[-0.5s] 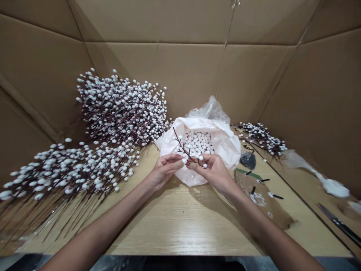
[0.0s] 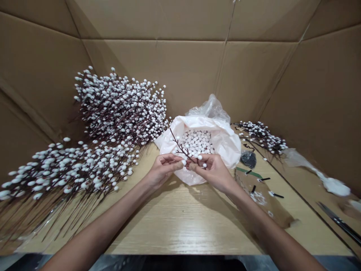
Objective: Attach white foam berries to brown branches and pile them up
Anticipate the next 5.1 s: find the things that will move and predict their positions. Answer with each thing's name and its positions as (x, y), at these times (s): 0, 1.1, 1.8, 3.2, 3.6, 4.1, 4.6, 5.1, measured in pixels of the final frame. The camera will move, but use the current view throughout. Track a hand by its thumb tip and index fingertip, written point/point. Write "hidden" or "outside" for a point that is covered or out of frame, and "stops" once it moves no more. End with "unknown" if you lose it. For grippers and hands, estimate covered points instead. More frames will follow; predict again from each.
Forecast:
brown branch with white berries: (196, 162) (196, 162) (196, 162) (197, 189) (202, 190) (215, 182) (229, 180) (217, 182)
left hand: (185, 165)/(181, 160) (188, 165)/(185, 162) (186, 162)/(184, 158) (190, 174)/(190, 160) (185, 168)/(187, 161) (185, 141)/(187, 144) (194, 144)/(197, 145) (186, 155)/(188, 154)
right hand: (187, 164)/(192, 168) (188, 164)/(191, 169) (187, 165)/(190, 163) (197, 158)/(193, 158) (196, 157)/(195, 158) (210, 149)/(210, 151) (219, 144)/(215, 148) (202, 155)/(201, 158)

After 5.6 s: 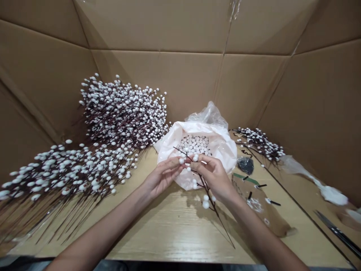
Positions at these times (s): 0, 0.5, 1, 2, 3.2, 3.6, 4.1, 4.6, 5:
brown branch with white berries: (204, 187) (207, 191) (207, 192) (206, 193) (199, 193) (168, 196) (166, 212) (164, 218) (162, 216)
left hand: (181, 162)/(181, 158) (183, 166)/(181, 161) (183, 168)/(178, 164) (185, 171)/(179, 167) (178, 156)/(181, 156) (173, 157)/(173, 156) (178, 169)/(179, 168) (181, 173)/(181, 173) (182, 174)/(184, 174)
right hand: (188, 163)/(191, 167) (190, 166)/(198, 172) (190, 168)/(196, 173) (191, 169)/(195, 175) (184, 166)/(187, 173) (170, 184)/(165, 187) (192, 163)/(189, 166) (190, 160)/(188, 159) (190, 152)/(187, 154)

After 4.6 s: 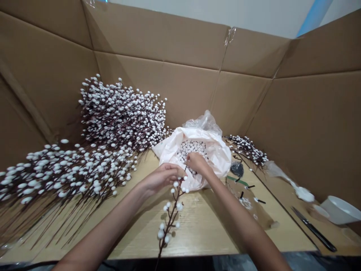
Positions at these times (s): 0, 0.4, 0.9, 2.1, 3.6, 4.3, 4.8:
brown branch with white berries: (171, 215) (169, 213) (159, 210) (158, 211) (155, 196) (180, 173) (65, 165)
white foam berry: hidden (190, 155) (192, 168) (188, 171) hidden hidden hidden
left hand: (186, 174)/(185, 174) (186, 174)/(187, 175) (185, 176)/(187, 178) (187, 176)/(190, 177) (170, 150)/(169, 151) (184, 183)/(181, 181) (94, 154)/(91, 156)
right hand: (188, 163)/(186, 162) (190, 156)/(187, 158) (194, 167)/(193, 168) (188, 169)/(188, 170) (167, 227)/(156, 212) (169, 191)/(170, 194) (169, 197)/(165, 190)

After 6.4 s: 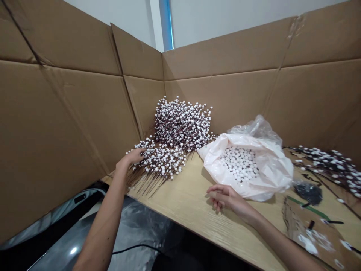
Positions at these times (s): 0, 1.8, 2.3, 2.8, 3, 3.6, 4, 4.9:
brown branch with white berries and bare tips: hidden hidden hidden hidden hidden (358, 132) (283, 133) (239, 155)
left hand: (141, 158)/(149, 152) (252, 226)/(255, 233) (252, 226)/(257, 234) (248, 220)/(251, 227) (249, 218)/(253, 227) (252, 218)/(262, 226) (276, 205)/(273, 204) (239, 188)/(235, 194)

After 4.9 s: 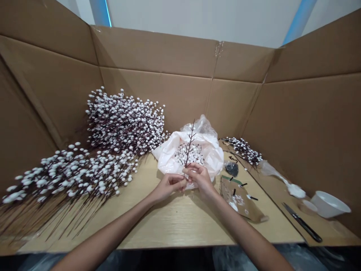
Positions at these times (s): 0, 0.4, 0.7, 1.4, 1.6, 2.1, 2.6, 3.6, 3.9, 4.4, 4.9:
right hand: (183, 170)/(186, 168) (182, 172)/(182, 169) (184, 172)/(182, 171) (182, 173)/(180, 172) stops

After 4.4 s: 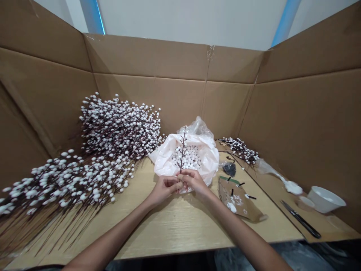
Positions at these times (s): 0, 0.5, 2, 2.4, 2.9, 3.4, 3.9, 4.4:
small black stick with white tip: (251, 197) (251, 197) (252, 196) (251, 196) (252, 194) (252, 196) (251, 196) (247, 186)
right hand: (178, 177)/(177, 177) (178, 178)/(177, 177) (256, 197)/(252, 194) (250, 196)/(253, 198) (254, 195)/(259, 199) (253, 196)/(257, 198) (254, 198)/(253, 198) (251, 188)/(250, 186)

